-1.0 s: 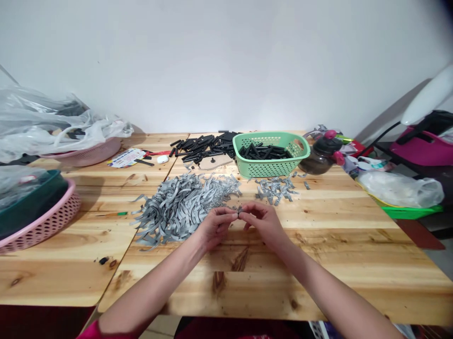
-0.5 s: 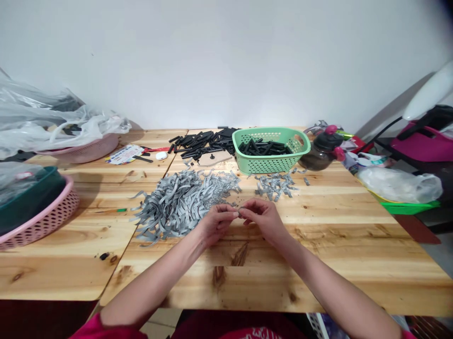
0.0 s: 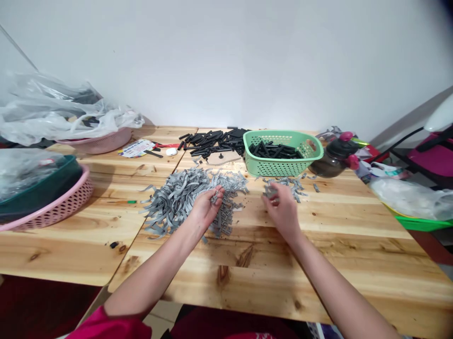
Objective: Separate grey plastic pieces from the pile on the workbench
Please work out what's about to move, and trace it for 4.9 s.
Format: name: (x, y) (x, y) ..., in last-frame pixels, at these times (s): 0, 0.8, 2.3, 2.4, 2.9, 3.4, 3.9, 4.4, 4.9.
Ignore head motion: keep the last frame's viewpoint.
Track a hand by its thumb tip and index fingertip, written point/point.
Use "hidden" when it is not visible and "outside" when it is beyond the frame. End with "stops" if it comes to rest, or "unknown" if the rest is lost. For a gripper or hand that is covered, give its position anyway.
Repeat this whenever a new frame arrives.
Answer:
small grey plastic piece: hidden (225, 194) (238, 200) stops
left hand: (219, 192)/(220, 187) (220, 185)/(221, 186) (237, 198)/(237, 197) (237, 199)/(237, 196) (238, 200)/(235, 196) (240, 201)/(234, 202) (238, 197)/(233, 206) (239, 199)/(237, 201) (239, 199)/(239, 197)
right hand: (264, 195)/(267, 184) (229, 199)/(227, 201) (239, 200)/(240, 201) (238, 200)/(239, 202) (238, 202)/(240, 206) (239, 202)/(238, 199) (241, 202)/(237, 200) (242, 199)/(239, 197) (241, 201)/(239, 194)

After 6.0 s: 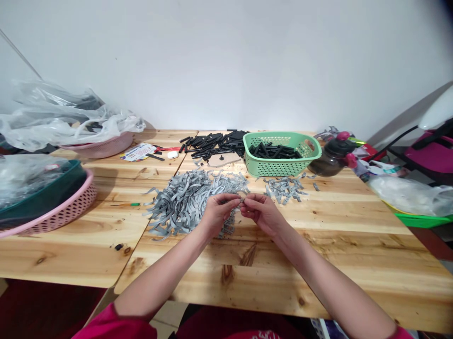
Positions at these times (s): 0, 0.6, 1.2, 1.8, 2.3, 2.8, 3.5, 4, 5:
small grey plastic piece: (242, 200) (242, 200) (241, 201) (241, 201) (238, 202) (250, 190) hidden hidden hidden
left hand: (241, 201)/(239, 198) (243, 202)/(240, 201) (243, 203)/(239, 203) (242, 207)/(238, 199) (239, 201)/(238, 199) (234, 194)/(235, 194) (221, 184)/(220, 187) (231, 190)/(231, 189) (239, 198)/(236, 196)
right hand: (246, 200)/(247, 201) (244, 202)/(245, 201) (244, 202)/(243, 196) (244, 201)/(244, 201) (240, 205)/(240, 204) (254, 190)/(256, 190) (228, 221)/(220, 220) (236, 204)/(235, 202) (242, 200)/(246, 208)

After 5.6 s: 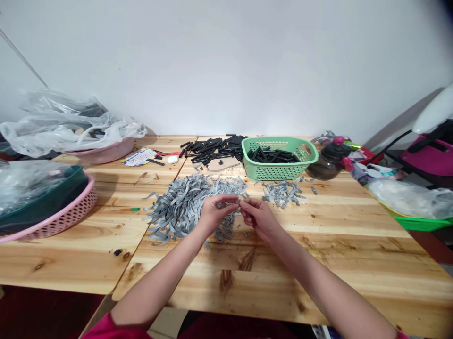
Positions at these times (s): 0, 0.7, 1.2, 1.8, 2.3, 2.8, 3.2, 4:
left hand: (240, 207)/(238, 199) (238, 200)/(235, 198) (238, 204)/(234, 205) (240, 207)/(236, 204) (241, 209)/(238, 207) (241, 210)/(235, 207) (240, 210)/(234, 210) (235, 202)/(232, 202)

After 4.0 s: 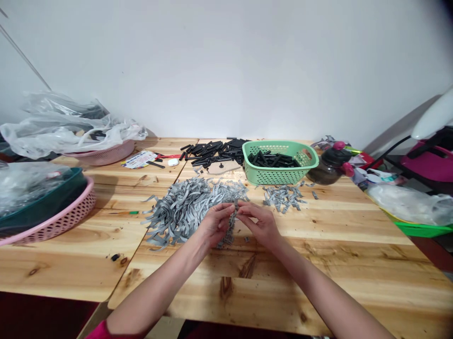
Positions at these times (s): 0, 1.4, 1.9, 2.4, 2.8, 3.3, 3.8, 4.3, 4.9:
small grey plastic piece: (246, 239) (246, 239) (246, 239) (246, 239) (245, 236) (246, 194) (240, 208) (238, 211) (242, 210)
left hand: (236, 207)/(233, 207) (223, 199)/(223, 197) (224, 194)/(225, 193) (226, 196)/(227, 195) (224, 197)/(226, 197) (225, 196)/(226, 196) (234, 203)/(231, 206) (237, 205)/(233, 207) (242, 212)/(238, 204)
right hand: (239, 216)/(237, 216) (245, 208)/(240, 207) unknown

